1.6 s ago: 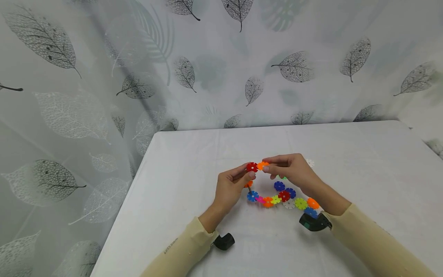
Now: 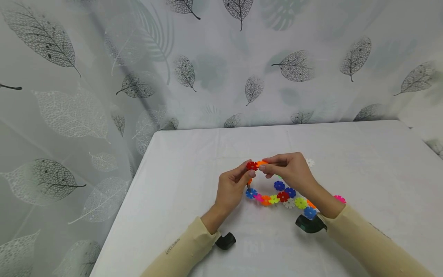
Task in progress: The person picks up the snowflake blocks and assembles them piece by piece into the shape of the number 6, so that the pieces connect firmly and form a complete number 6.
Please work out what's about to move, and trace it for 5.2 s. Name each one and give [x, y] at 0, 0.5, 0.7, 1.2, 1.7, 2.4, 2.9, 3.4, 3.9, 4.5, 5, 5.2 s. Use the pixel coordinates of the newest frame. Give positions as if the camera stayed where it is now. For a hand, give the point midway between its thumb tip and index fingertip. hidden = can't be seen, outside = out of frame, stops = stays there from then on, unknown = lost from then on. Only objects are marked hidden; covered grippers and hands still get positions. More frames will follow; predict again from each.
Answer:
multicolored snowflake block chain: [251, 194] [250, 194] [251, 196] [254, 198] [254, 195] [256, 190] [255, 187] [257, 189] [260, 189] [264, 194] [265, 197] [265, 197]
orange snowflake block: [261, 164] [261, 165] [261, 166] [261, 165] [255, 162] [249, 158] [247, 159] [247, 159] [247, 161] [249, 162] [254, 165] [256, 166]
white snowflake block: hidden hidden hidden hidden [325, 201] [325, 201] [325, 201] [326, 199] [322, 199] [301, 174] [279, 166] [272, 164]
left hand: [255, 167] [255, 167] [256, 168] [254, 166] [250, 165] [246, 163] [246, 164] [247, 165] [249, 166] [251, 167] [256, 171] [256, 171]
right hand: [264, 165] [262, 167] [262, 168] [268, 161] [299, 147] [321, 159] [321, 178] [326, 200] [325, 198] [304, 172] [283, 165] [277, 163]

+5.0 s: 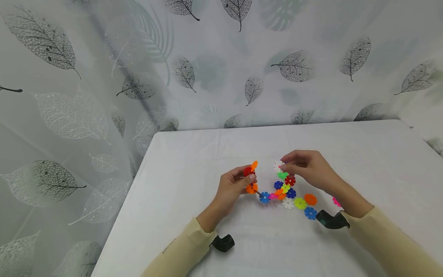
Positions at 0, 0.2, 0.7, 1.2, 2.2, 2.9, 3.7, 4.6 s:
orange snowflake block: [254, 165] [255, 166] [256, 168] [256, 169] [256, 171] [251, 167] [244, 165] [241, 163]
white snowflake block: [279, 166] [272, 164] [267, 161] [264, 162] [262, 167] [250, 163] [243, 160] [239, 158]
left hand: [256, 172] [256, 172] [257, 173] [258, 173] [259, 173] [253, 167] [244, 160] [242, 160]
right hand: [283, 165] [276, 163] [269, 159] [267, 161] [265, 165] [271, 161] [316, 158] [335, 193]

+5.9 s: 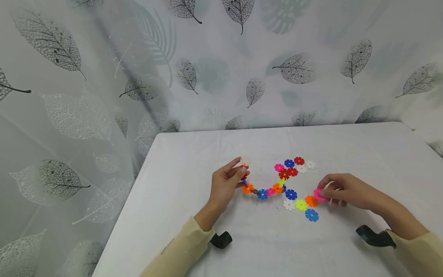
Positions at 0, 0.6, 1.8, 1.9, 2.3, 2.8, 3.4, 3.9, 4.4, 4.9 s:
orange snowflake block: [245, 165] [248, 167] [255, 171] [255, 170] [256, 170] [255, 171] [255, 170] [255, 172] [255, 173] [250, 173]
white snowflake block: [244, 162] [246, 164] [255, 165] [255, 165] [257, 165] [256, 165] [257, 165] [256, 167] [255, 168] [251, 169]
pink snowflake block: [320, 195] [293, 173] [269, 161] [268, 160] [267, 160] [267, 161] [267, 162] [265, 162] [265, 165] [260, 166]
left hand: [246, 163] [249, 165] [256, 169] stops
right hand: [320, 193] [296, 171] [273, 159] [272, 158] [271, 159] [271, 162] [271, 161] [269, 164] stops

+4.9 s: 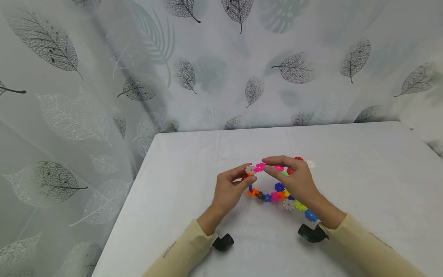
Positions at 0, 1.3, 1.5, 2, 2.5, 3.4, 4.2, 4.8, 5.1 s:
multicolored snowflake block chain: [264, 197] [262, 188] [262, 186] [262, 185] [262, 187] [262, 189] [263, 192] [263, 195] [263, 196]
white snowflake block: [251, 169] [237, 162] [236, 164] [236, 164] [236, 165] [239, 167] [241, 170] stops
pink snowflake block: [260, 167] [242, 157] [242, 157] [241, 158] [242, 159] [245, 161] [248, 164] stops
orange snowflake block: [310, 202] [310, 202] [310, 202] [310, 202] [311, 201] [308, 199] [285, 185] [266, 167] [262, 162]
left hand: [256, 171] [242, 164] [243, 165] [244, 166] [244, 167] [246, 169] [249, 171] stops
right hand: [268, 165] [326, 163] [320, 174] [312, 197] [310, 203] [310, 199] [290, 182] [272, 165] [268, 160]

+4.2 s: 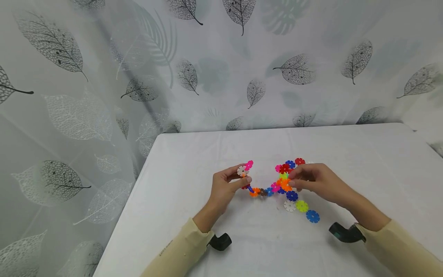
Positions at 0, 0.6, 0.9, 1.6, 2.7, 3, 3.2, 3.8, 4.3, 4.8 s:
orange snowflake block: [287, 185] [268, 167] [263, 162] [259, 160] [258, 165] [259, 166] [258, 167] [259, 166] [257, 165] [249, 162]
right hand: [291, 182] [273, 165] [270, 161] [266, 159] [263, 167] [264, 168] [263, 169] [265, 167] [267, 166] [286, 158]

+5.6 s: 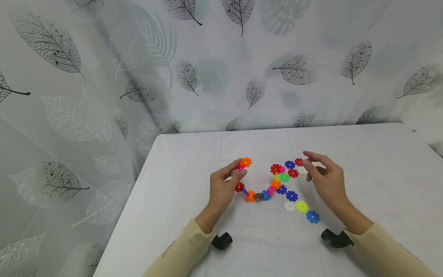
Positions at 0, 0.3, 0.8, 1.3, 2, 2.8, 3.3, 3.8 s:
dark blue snowflake block: [292, 196] [292, 196] [292, 196] [291, 196] [290, 198] [278, 181] [268, 167] [263, 163]
right hand: [307, 156] [307, 161] [294, 190] [294, 197] [293, 198] [280, 177] [271, 164] [268, 160]

